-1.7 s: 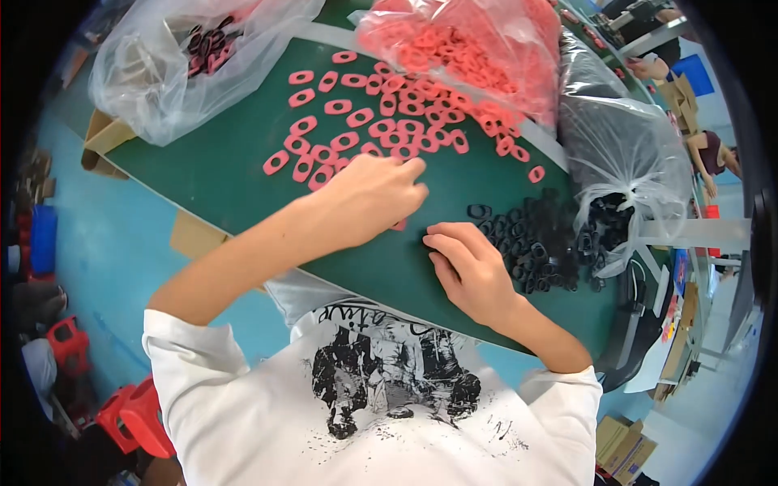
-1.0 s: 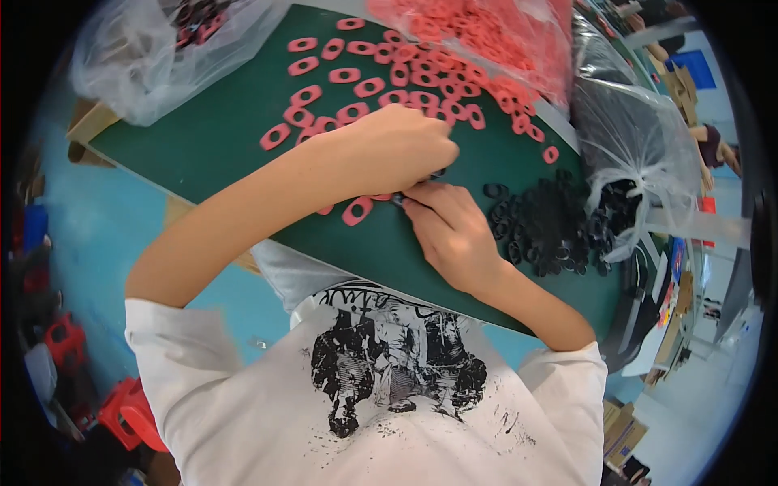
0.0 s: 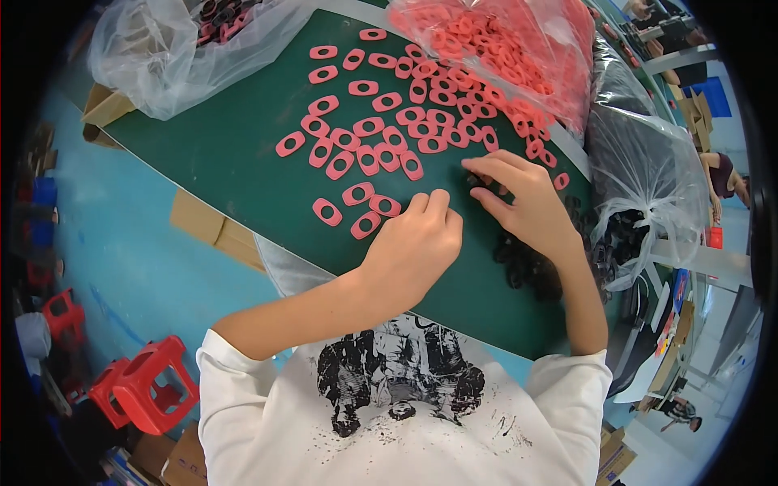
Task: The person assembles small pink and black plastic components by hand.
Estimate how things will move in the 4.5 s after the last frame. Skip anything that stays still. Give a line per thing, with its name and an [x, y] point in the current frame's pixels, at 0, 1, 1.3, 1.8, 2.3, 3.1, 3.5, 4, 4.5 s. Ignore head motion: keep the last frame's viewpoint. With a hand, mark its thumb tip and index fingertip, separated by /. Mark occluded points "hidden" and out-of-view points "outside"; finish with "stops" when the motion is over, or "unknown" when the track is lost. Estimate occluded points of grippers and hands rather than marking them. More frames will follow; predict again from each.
black oval plastic frame: hidden hidden hidden [461, 237] [464, 237] [444, 247] stops
black oval plastic frame: [477, 181] [428, 147] [428, 145] [437, 159] stops
black oval plastic frame: hidden hidden hidden hidden [434, 166] [413, 165] [412, 164] [414, 162] [422, 155]
black oval plastic frame: hidden hidden hidden hidden hidden hidden hidden [462, 250] [328, 227]
left hand: [411, 248]/[435, 226] [409, 243]/[425, 229] [429, 247]/[449, 231] [423, 241]/[437, 232] [445, 256]/[464, 225] [442, 296]/[465, 277] [496, 242]/[509, 225] [459, 265]/[481, 250] [332, 236]/[324, 219]
right hand: [478, 195]/[469, 170] [440, 157]/[442, 151] [441, 157]/[441, 154] [509, 204]/[518, 180] [440, 172]/[434, 152] [416, 154]/[418, 146] [411, 152]/[423, 143] [416, 150]/[420, 142] [425, 151]/[423, 140]

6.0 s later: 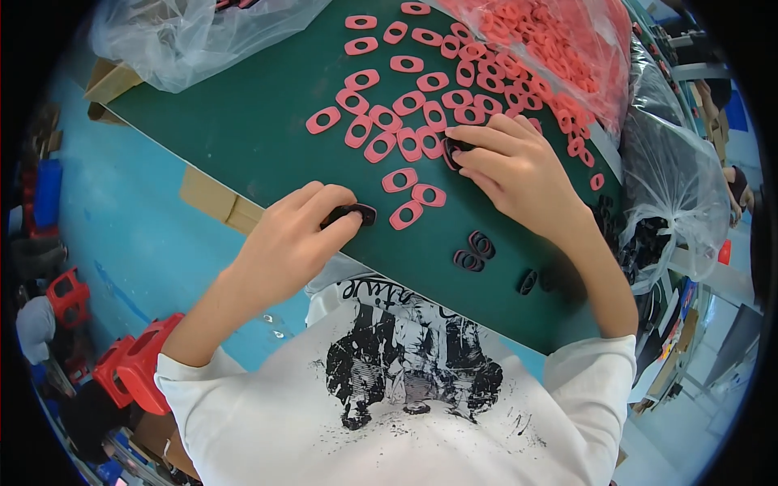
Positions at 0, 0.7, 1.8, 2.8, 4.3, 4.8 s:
black oval plastic frame: [455, 152] [454, 151] [478, 166] stops
left hand: [338, 236]/[348, 220] [332, 227]/[347, 217] [479, 301]/[503, 267] [399, 227]/[388, 212] [398, 216]/[394, 197] [397, 220]/[396, 201]
right hand: [471, 174]/[466, 162] [462, 166]/[452, 136] [547, 270]/[558, 242] [447, 211]/[449, 201] [431, 203]/[428, 179] [425, 201]/[426, 175]

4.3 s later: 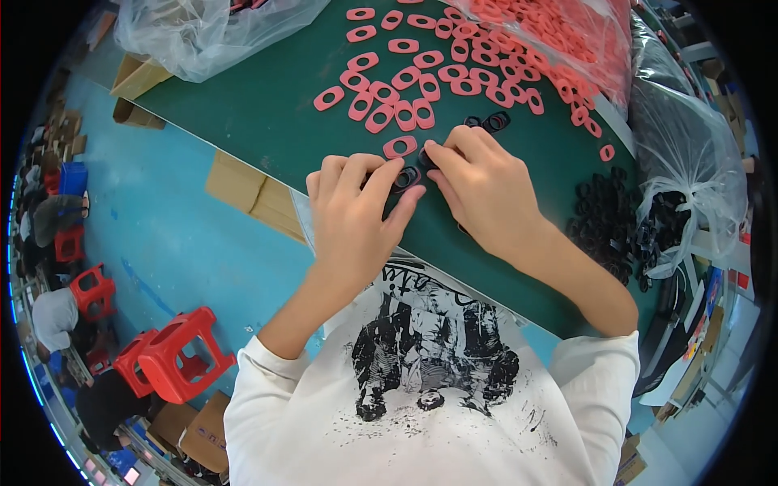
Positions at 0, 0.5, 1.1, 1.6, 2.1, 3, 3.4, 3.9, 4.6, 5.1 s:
black oval plastic frame: hidden hidden hidden hidden hidden [390, 146] [406, 147] [415, 148] [408, 144] [408, 144]
left hand: [406, 188]/[400, 168] [406, 193]/[403, 172] [409, 192]/[403, 172] [405, 199]/[411, 170] [529, 314]/[558, 293] [384, 158]/[384, 135] [397, 162]/[393, 145] [404, 164]/[397, 149] [398, 123]/[395, 109] [521, 204]/[537, 190]
right hand: [438, 176]/[434, 151] [433, 174]/[431, 148] [431, 186]/[435, 160] [578, 217]/[594, 208] [563, 238]/[576, 222] [578, 232]/[584, 218] [544, 206]/[534, 182] [427, 107]/[425, 97] [422, 105]/[430, 98] [601, 91]/[598, 89]

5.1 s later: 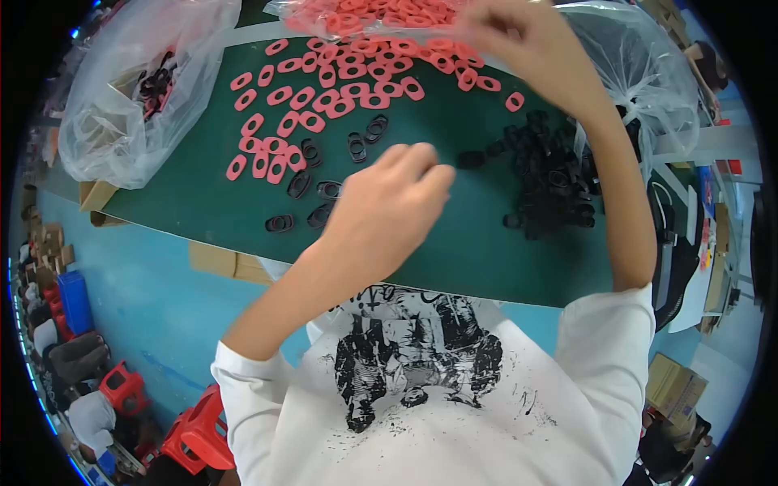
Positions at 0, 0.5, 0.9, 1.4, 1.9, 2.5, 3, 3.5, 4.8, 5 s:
black oval plastic frame: hidden [318, 98] [328, 103] [348, 122] [363, 129] [347, 127] stops
black oval plastic frame: hidden hidden hidden hidden [440, 136] [436, 87] [427, 91] hidden [435, 94] [433, 98]
pink oval plastic plate: hidden [378, 104] [378, 104] [378, 104] [378, 104] [378, 104] [378, 104] [378, 104] [398, 92] [395, 94]
left hand: [431, 193]/[439, 174] [342, 113]/[337, 95] [336, 112]/[329, 100] [346, 126]/[342, 112] [356, 136]/[345, 125] [348, 141]/[348, 105] [482, 221]/[501, 203] [485, 227]/[497, 207] [408, 84]/[379, 78] [394, 103]/[375, 91]
right hand: [461, 48]/[462, 47] [541, 190]/[539, 172] [561, 218]/[559, 198] [493, 253]/[492, 244] [452, 137]/[454, 128] [414, 92]/[427, 82] [432, 100]/[444, 93] [421, 109]/[427, 99] [437, 110]/[444, 108] [426, 121]/[434, 118]

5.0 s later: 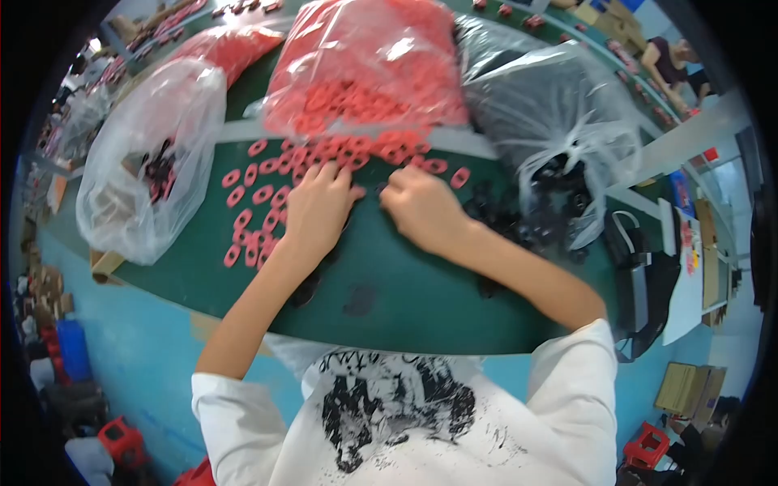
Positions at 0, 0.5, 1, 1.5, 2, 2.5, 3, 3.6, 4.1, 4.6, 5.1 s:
black oval plastic frame: [391, 186] [388, 193] [405, 215] [407, 216] stops
black oval plastic frame: hidden hidden hidden hidden hidden hidden [423, 254] [416, 283] [389, 297] [401, 295] [413, 294]
black oval plastic frame: hidden hidden hidden hidden hidden hidden hidden hidden [442, 239] [377, 210] [343, 207]
pink oval plastic plate: [358, 188] [352, 194] [345, 201] [345, 201] [345, 201] [345, 201] [345, 201] [345, 201] [345, 201] [345, 201] hidden
left hand: [361, 193]/[345, 183] [353, 211]/[358, 188] [406, 256]/[402, 245] [403, 271]/[408, 262] [392, 277]/[400, 258] [392, 290]/[403, 281] [407, 290]/[415, 264] [406, 293]/[412, 275] [380, 293]/[402, 283] [432, 303]/[428, 293] [398, 326]/[399, 302]
right hand: [389, 206]/[396, 202] [398, 202]/[399, 195] [418, 222]/[417, 212] [419, 226]/[422, 218] [438, 208]/[437, 185] [470, 244]/[473, 221] [463, 242]/[452, 229] [459, 250]/[455, 225] [450, 251]/[443, 227] [393, 192]/[380, 193] [352, 199]/[344, 196]

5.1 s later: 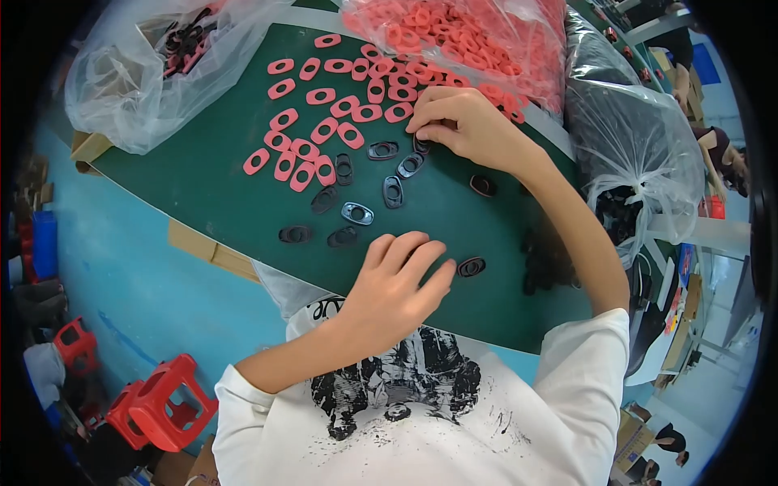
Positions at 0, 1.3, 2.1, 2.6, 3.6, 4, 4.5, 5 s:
black oval plastic frame: hidden [293, 182] [290, 146] [314, 154] [335, 172] [348, 184] [351, 190] hidden
left hand: [431, 291]/[447, 268] [304, 205]/[297, 164] [280, 161]/[286, 140] [315, 178]/[310, 164] [329, 189]/[323, 175] [325, 209]/[334, 196] [328, 214]/[329, 207] [333, 209]/[334, 202]
right hand: [421, 135]/[413, 128] [546, 228]/[544, 211] [547, 265]/[548, 250] [529, 263]/[532, 253] [415, 159]/[420, 147] [362, 122]/[370, 119] [357, 136]/[366, 123] [361, 133]/[371, 127]

